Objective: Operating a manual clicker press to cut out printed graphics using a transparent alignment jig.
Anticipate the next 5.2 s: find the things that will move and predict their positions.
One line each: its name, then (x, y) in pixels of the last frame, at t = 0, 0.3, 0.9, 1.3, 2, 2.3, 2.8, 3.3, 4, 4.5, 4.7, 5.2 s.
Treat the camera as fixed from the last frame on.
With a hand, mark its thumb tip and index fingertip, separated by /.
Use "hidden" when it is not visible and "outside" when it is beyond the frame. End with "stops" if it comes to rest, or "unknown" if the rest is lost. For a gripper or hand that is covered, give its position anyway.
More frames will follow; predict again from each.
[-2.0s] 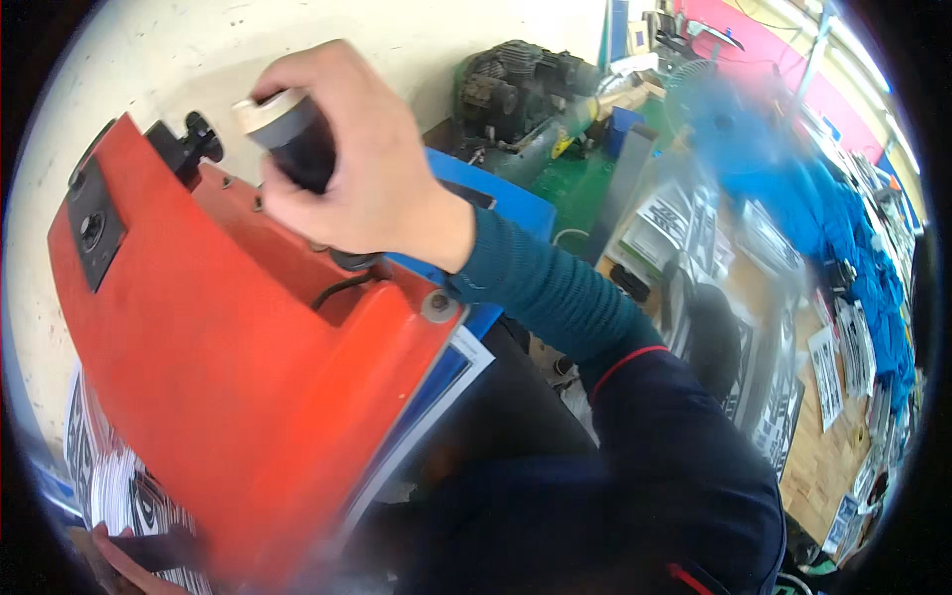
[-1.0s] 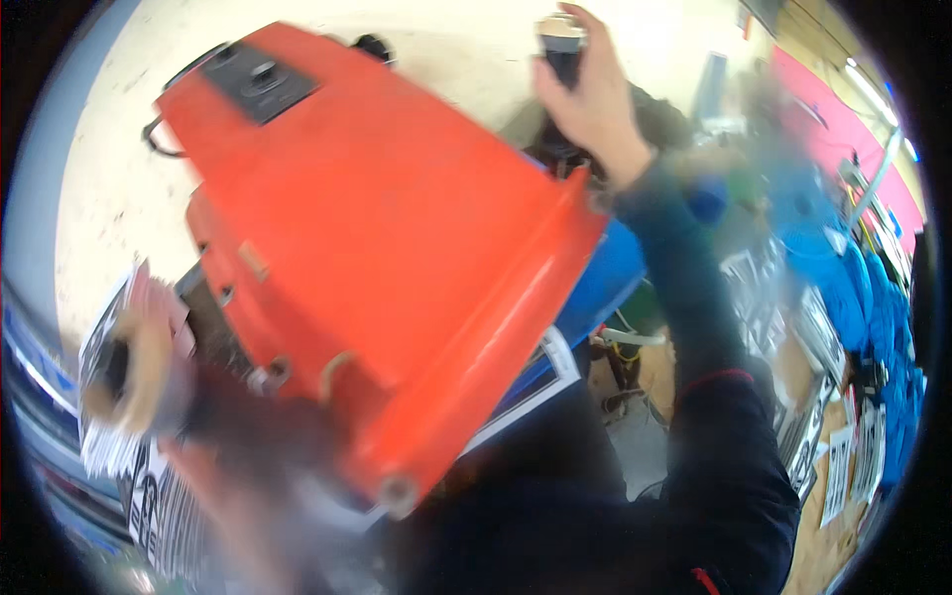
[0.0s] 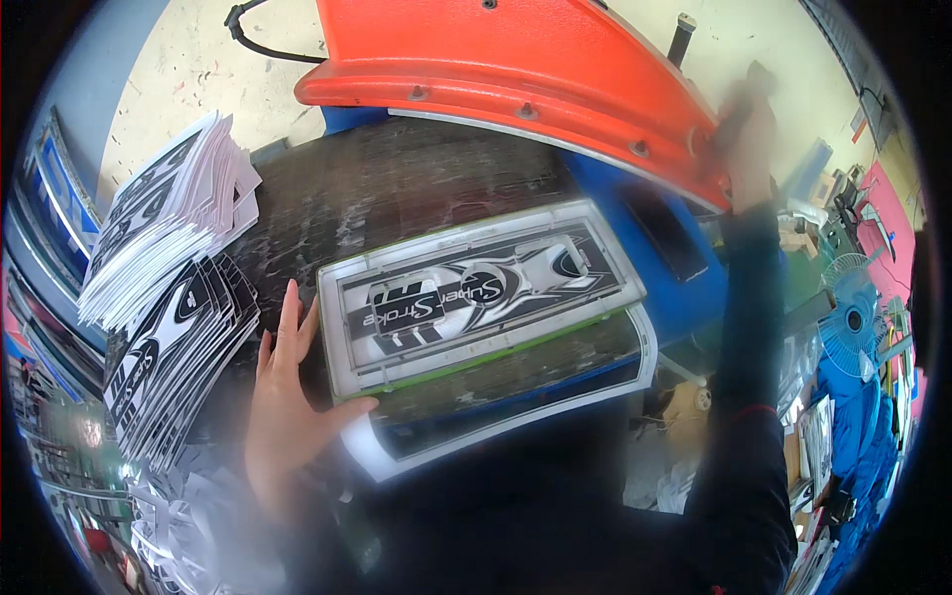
red-orange clicker press swing head: (528, 74) (528, 81) (551, 99) stops
transparent cutting jig with green rim: (479, 302) (479, 302) (466, 296) (457, 278) (489, 161) (563, 131) (659, 92) (693, 141) (735, 163) (741, 171) (747, 184) (760, 158)
black-and-white SuperStroke graphic cutout: (479, 297) (479, 297) (479, 297) (479, 297) (455, 284) (196, 272) (152, 338) stops
white printed SuperStroke sheet: (494, 361) (494, 361) (494, 361) (494, 361) (494, 361) (494, 361) (472, 352) (118, 517) hidden hidden hidden hidden
white printed SuperStroke sheet: (152, 186) (152, 186) (152, 186) (152, 186) (152, 186) (152, 186) (152, 186) (152, 186) (162, 183) (159, 136) (228, 158) (461, 285)
left hand: (366, 409)/(288, 282) (368, 410)/(305, 293) (358, 416)/(307, 287) (362, 406)/(315, 287) (351, 293)/(346, 278) (104, 321)/(104, 301) (353, 416)/(329, 353) unknown
right hand: (752, 73)/(733, 87) (731, 89)/(734, 94) (556, 351)/(562, 277) (556, 339)/(570, 268) (603, 284)/(603, 230) (630, 269)/(613, 232) (693, 242)/(666, 205) (716, 250)/(705, 204) (749, 285)/(737, 238) (767, 289)/(750, 247) (761, 291)/(744, 249) (739, 296)/(727, 247)

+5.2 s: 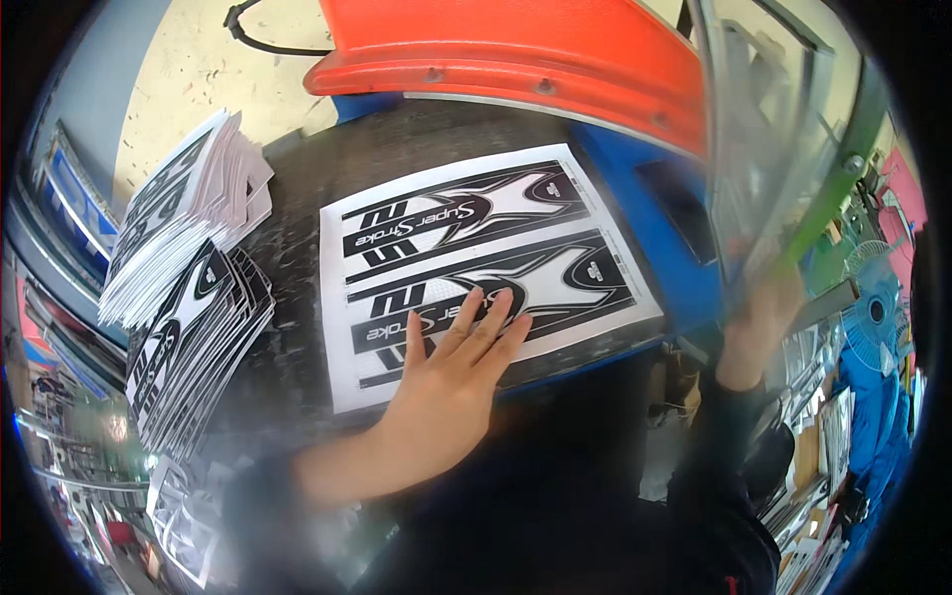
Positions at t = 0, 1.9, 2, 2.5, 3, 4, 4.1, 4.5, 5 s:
transparent cutting jig with green rim: (781, 134) (475, 311) (488, 308) (490, 313) (508, 304) (528, 290) (529, 289) (523, 292) (506, 303)
white printed SuperStroke sheet: (479, 268) (477, 243) stops
left hand: (480, 368)/(520, 317) (379, 423)/(342, 306) (378, 425)/(342, 305) (378, 429)/(342, 307) (383, 429)/(334, 319) (362, 420)/(314, 317) (357, 424)/(311, 319) (356, 425)/(308, 318) unknown

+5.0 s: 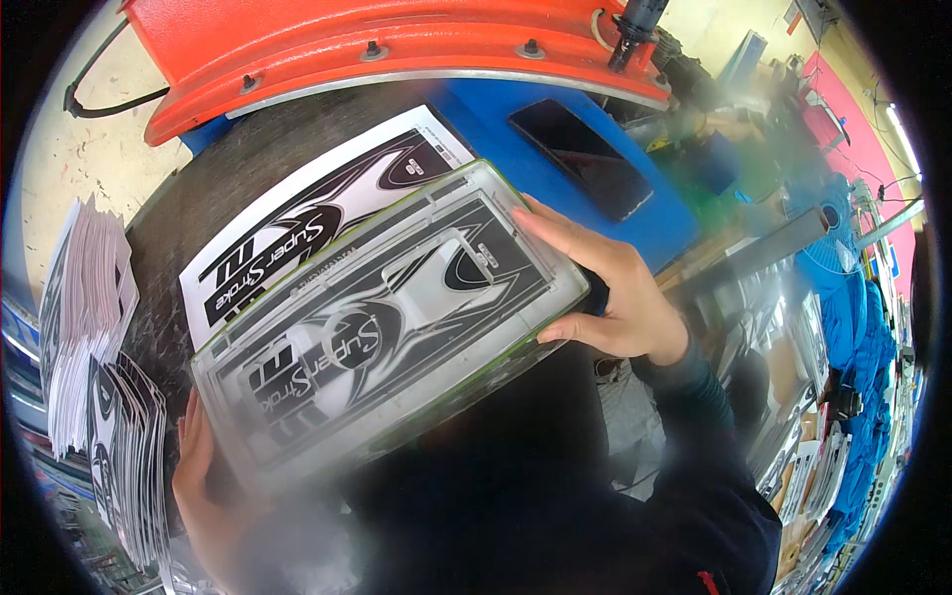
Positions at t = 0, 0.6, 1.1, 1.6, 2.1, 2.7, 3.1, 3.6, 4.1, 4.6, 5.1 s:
red-orange clicker press swing head: (384, 33) (384, 33) (384, 33) (384, 33) (384, 33) (382, 25) (368, 29) (270, 121) (282, 199) (238, 239) (223, 250)
transparent cutting jig with green rim: (387, 327) (378, 338) (380, 333) (377, 335) (348, 350) (340, 354) stops
right hand: (541, 342)/(522, 211) (569, 326)/(553, 199) (563, 319)/(548, 193) (559, 325)/(548, 194) (621, 223)/(599, 140) outside outside (543, 360)/(511, 31) outside outside outside

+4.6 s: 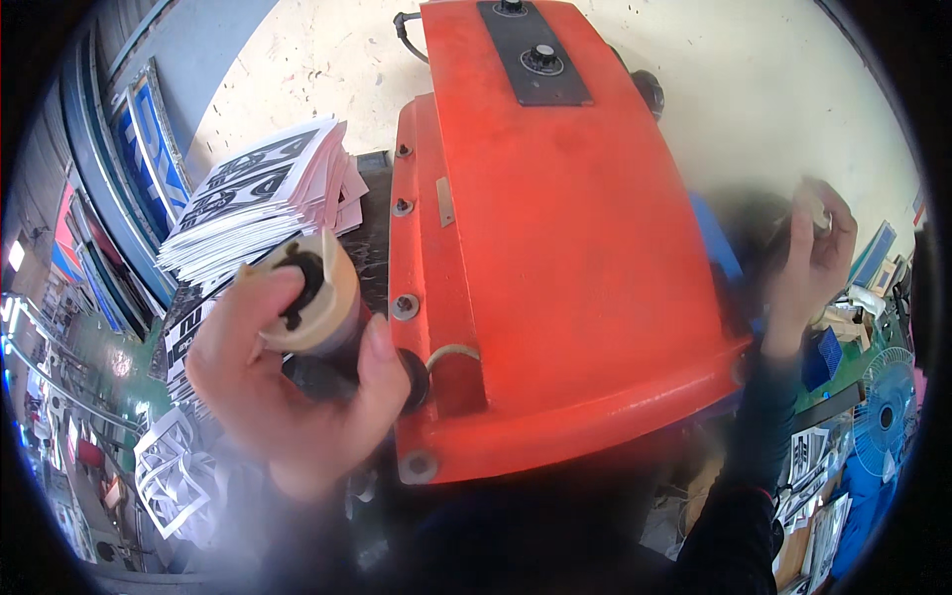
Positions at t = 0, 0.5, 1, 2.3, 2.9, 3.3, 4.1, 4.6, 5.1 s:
red-orange clicker press swing head: (558, 253) (556, 253) (597, 220) (625, 129) (626, 153) stops
transparent cutting jig with green rim: (545, 358) (545, 358) (545, 358) (545, 358) (540, 359) (534, 306) (670, 210) (716, 196) (731, 218)
white printed SuperStroke sheet: (538, 304) (538, 304) (538, 304) (538, 304) (538, 304) (538, 304) (538, 304) (538, 304) (552, 340)
black-and-white SuperStroke graphic cutout: (541, 354) (541, 354) (541, 354) (541, 354) (541, 354) (541, 354) (502, 305) (237, 299) (237, 299)
left hand: (367, 329)/(248, 271) (394, 378)/(214, 263) (442, 420)/(352, 277) (386, 390)/(411, 329) (397, 389)/(412, 327) (438, 352)/(436, 303) (389, 292)/(382, 279) (181, 278)/(146, 255) (531, 402)/(538, 318)
right hand: (803, 202)/(816, 187) (806, 203)/(825, 182) (820, 164)/(841, 140) (795, 178)/(803, 176) (605, 422)/(629, 359) (624, 403)/(656, 337) (701, 356)/(694, 314) (719, 358)/(707, 311) (735, 368)/(758, 316)

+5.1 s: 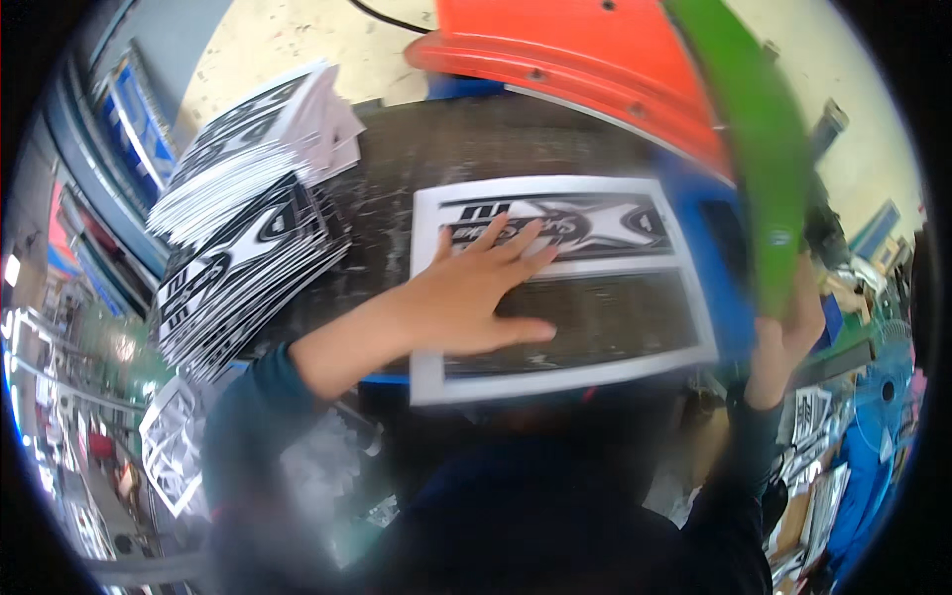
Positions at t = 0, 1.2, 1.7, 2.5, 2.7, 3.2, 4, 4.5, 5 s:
transparent cutting jig with green rim: (751, 149) (547, 289) (543, 291) (566, 290) (566, 289) (577, 288) (567, 291) (557, 293) (557, 292)
white printed SuperStroke sheet: (562, 275) (561, 355) stops
left hand: (542, 340)/(547, 251) (424, 374)/(413, 259) (425, 376)/(415, 260) (410, 370)/(385, 276) (418, 368)/(385, 277) unknown
right hand: (756, 308)/(775, 259) (617, 357)/(647, 293) (617, 357)/(648, 292) (664, 353)/(688, 247) (661, 353)/(685, 248) (659, 359)/(682, 252) (665, 358)/(681, 254) (695, 348)/(707, 260) (695, 346)/(708, 258)

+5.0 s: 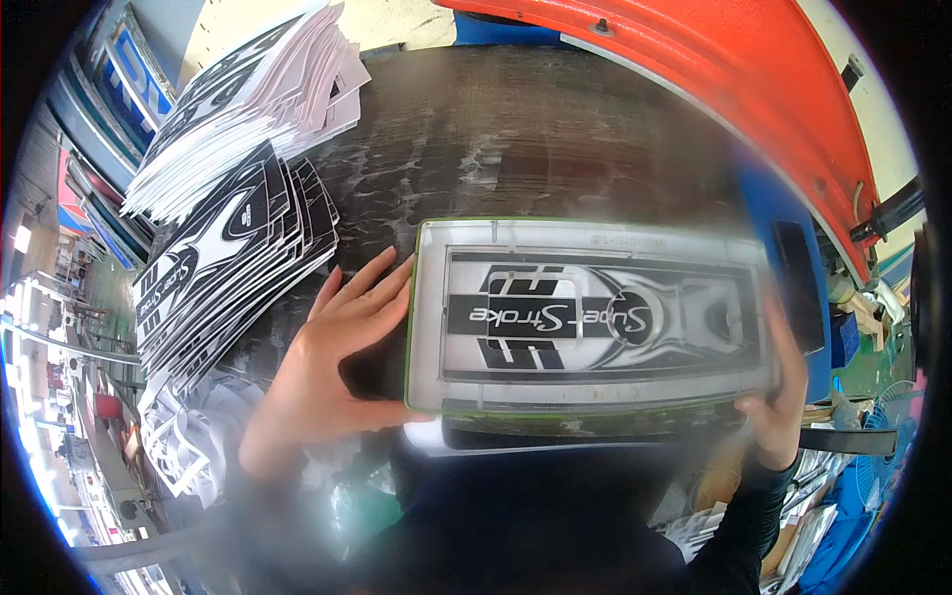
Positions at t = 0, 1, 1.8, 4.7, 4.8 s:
red-orange clicker press swing head: (744, 74) (744, 74) (712, 60) hidden hidden
left hand: (420, 416)/(417, 280) (412, 412)/(405, 276) (424, 387)/(426, 277) (459, 530)/(195, 216) (498, 426)/(331, 184)
right hand: (737, 405)/(767, 293) (716, 406)/(752, 299) unknown

